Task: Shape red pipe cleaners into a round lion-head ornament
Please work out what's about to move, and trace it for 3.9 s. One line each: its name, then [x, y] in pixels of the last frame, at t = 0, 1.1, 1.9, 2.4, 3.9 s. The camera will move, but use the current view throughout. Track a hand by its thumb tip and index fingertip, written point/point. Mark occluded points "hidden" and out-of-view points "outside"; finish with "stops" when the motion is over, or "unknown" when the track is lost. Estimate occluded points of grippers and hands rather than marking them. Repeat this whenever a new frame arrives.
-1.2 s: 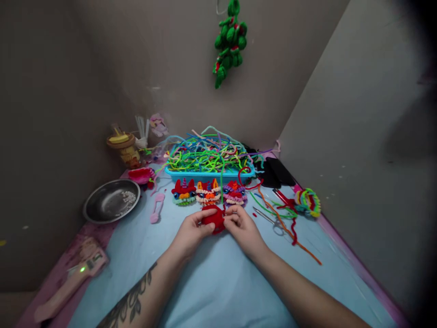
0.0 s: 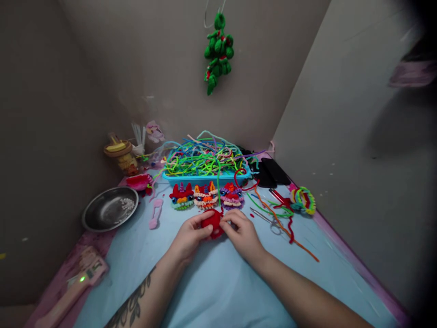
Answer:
round red pipe-cleaner coil: [212, 224] [212, 218] [212, 213] [212, 214] [217, 222]
right hand: [223, 222]/[221, 226] [219, 235]/[214, 227] [222, 225]/[221, 229] [220, 224]/[222, 215] [220, 220]/[225, 228]

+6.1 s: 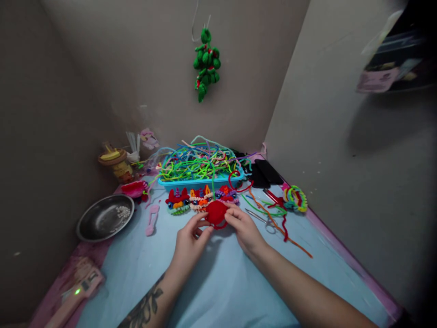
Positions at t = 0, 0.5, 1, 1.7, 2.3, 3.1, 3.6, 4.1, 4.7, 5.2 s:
round red pipe-cleaner coil: [216, 214] [208, 217] [208, 218] [204, 212] [211, 216] [214, 213] [212, 217] [206, 233] [206, 245] [210, 241]
left hand: [212, 227]/[208, 214] [211, 225]/[210, 217] [210, 224]/[209, 219] [208, 222]/[204, 216] [214, 225]/[210, 221] [214, 229]/[210, 216] [201, 218]/[200, 212] [201, 228]/[202, 226] [196, 236]/[200, 227] [215, 248]/[218, 226]
right hand: [225, 212]/[225, 220] [218, 221]/[220, 226] [218, 220]/[218, 226] [221, 221]/[214, 217] [220, 219]/[219, 226] [221, 218]/[223, 227] [221, 223]/[221, 226] [228, 214]/[224, 219] [222, 225]/[219, 229] [239, 208]/[236, 210]

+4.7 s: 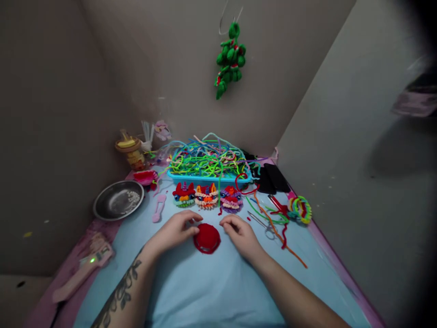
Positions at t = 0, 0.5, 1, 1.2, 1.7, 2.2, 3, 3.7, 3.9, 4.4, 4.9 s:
round red pipe-cleaner coil: [207, 239] [214, 230] [202, 226] stops
wavy red pipe cleaner: [285, 227] [285, 227] [285, 227] [285, 227] [267, 215] [285, 211] [269, 211] [277, 199] [281, 175] [281, 170] [249, 257]
curved red pipe cleaner: [238, 189] [238, 189] [238, 189] [238, 189] [238, 189] [238, 189] [238, 189] [253, 175] [270, 152] [273, 141] [224, 239]
left hand: [199, 229]/[203, 222] [215, 243]/[221, 223] [206, 231]/[214, 218] [205, 229]/[212, 217] [207, 228]/[214, 220] [207, 228]/[215, 222] [206, 225]/[213, 222] [205, 225]/[212, 222] [205, 225]/[212, 223] [202, 222]/[209, 219] [198, 214]/[208, 205]
right hand: [225, 224]/[221, 226] [243, 210]/[240, 211] [285, 210]/[275, 205] [285, 211]/[275, 209] [260, 195]/[253, 198] [269, 188]/[260, 190] [262, 190]/[255, 189] [261, 181]/[259, 184] [266, 155]/[263, 157] [264, 147]/[258, 150] [223, 220]/[218, 227]

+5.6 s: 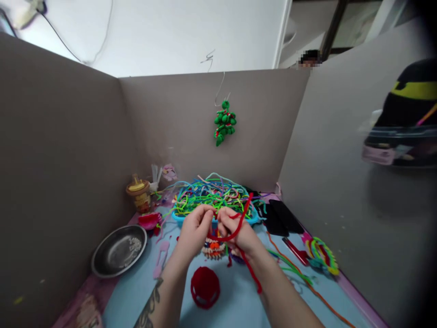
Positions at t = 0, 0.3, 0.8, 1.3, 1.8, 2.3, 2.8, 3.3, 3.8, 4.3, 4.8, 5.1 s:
wavy red pipe cleaner: [247, 261] [239, 255] [244, 247] [241, 245] [242, 251] [241, 254] [242, 250] [236, 248] [235, 246] [234, 247] [223, 252] [216, 255]
curved red pipe cleaner: [231, 237] [228, 235] [229, 244] [227, 250] [226, 257] [228, 248] [218, 243] [221, 236] [223, 244] [226, 245] [220, 254] [225, 250]
left hand: [212, 209]/[216, 213] [210, 209]/[213, 212] [210, 211]/[210, 215] [212, 212]/[210, 209] [214, 217]/[217, 221] [224, 221]/[226, 217] [211, 210]/[204, 205] [209, 209]/[211, 209] [214, 211]/[214, 209] [214, 212]/[215, 210] [214, 214]/[206, 224] [212, 213]/[209, 221]
right hand: [219, 211]/[218, 220] [217, 207]/[216, 212] [218, 208]/[220, 216] [220, 211]/[224, 217] [220, 213]/[219, 210] [224, 221]/[222, 209] [219, 218]/[219, 221] [221, 213]/[220, 214] [220, 212]/[218, 211] [219, 214]/[219, 215] [216, 223]/[211, 226] [215, 218]/[213, 218]

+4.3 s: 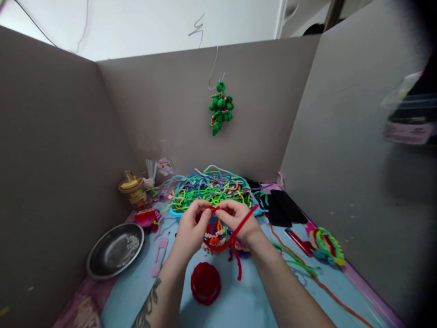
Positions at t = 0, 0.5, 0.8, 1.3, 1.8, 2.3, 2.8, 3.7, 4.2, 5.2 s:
wavy red pipe cleaner: [234, 248] [222, 254] [215, 257] [241, 256] [198, 259] [234, 246] [237, 248] [238, 231] hidden hidden
curved red pipe cleaner: [225, 246] [219, 256] [225, 252] [225, 261] [228, 272] [222, 215] [214, 214] [219, 217] [225, 245] [223, 253]
left hand: [211, 211]/[212, 208] [211, 213]/[203, 223] [209, 212]/[206, 220] [208, 219]/[213, 225] [207, 213]/[204, 224] [208, 215]/[211, 218] [207, 218]/[214, 219] [211, 213]/[212, 220] [213, 217]/[215, 222] [214, 218]/[217, 213]
right hand: [216, 212]/[216, 213] [214, 222]/[208, 226] [212, 216]/[210, 217] [212, 224]/[216, 225] [213, 218]/[210, 222] [213, 216]/[217, 220] [216, 214]/[217, 213] [224, 209]/[222, 212] [218, 221]/[218, 222] [223, 214]/[222, 222]

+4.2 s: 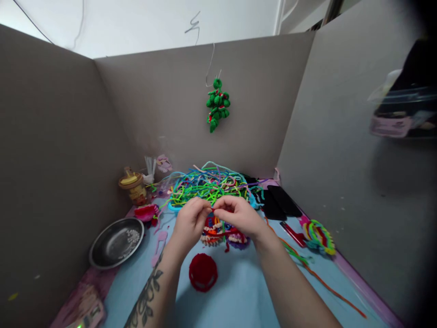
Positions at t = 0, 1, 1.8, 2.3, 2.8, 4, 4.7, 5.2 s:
curved red pipe cleaner: [220, 234] [218, 242] [220, 255] [222, 249] [220, 225] [230, 225] [215, 221] [216, 220]
left hand: [209, 209]/[211, 214] [210, 210]/[213, 206] [215, 210]/[213, 217] [215, 210]/[218, 208] [214, 212]/[213, 217] [214, 210]/[217, 207] [216, 215]/[213, 217] [215, 210]/[210, 213]
right hand: [214, 213]/[214, 214] [219, 206]/[218, 214] stops

